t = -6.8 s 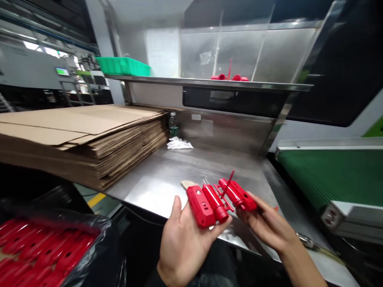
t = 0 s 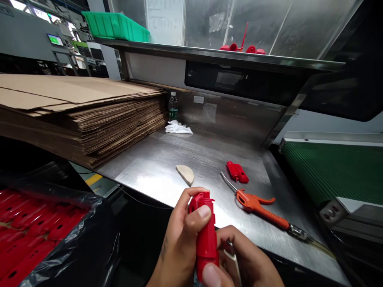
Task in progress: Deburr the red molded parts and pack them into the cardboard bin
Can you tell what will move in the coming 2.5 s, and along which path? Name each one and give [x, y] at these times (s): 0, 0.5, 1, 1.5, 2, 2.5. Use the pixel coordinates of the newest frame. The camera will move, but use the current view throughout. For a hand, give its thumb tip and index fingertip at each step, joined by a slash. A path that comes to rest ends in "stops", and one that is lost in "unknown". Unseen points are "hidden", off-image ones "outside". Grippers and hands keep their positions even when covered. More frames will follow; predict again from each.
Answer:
red molded housing: [204, 235] [168, 187] [168, 174] [162, 178] stops
red molded housing: [237, 171] [237, 171] [236, 165] [204, 224] [194, 214] [202, 229]
metal deburring tool: hidden hidden hidden [251, 212] [215, 242] [208, 257]
left hand: [205, 203]/[207, 195] [177, 173]/[171, 167] [170, 161]/[170, 157] [205, 193]/[219, 200] [191, 198]/[200, 200] [197, 206]/[212, 205]

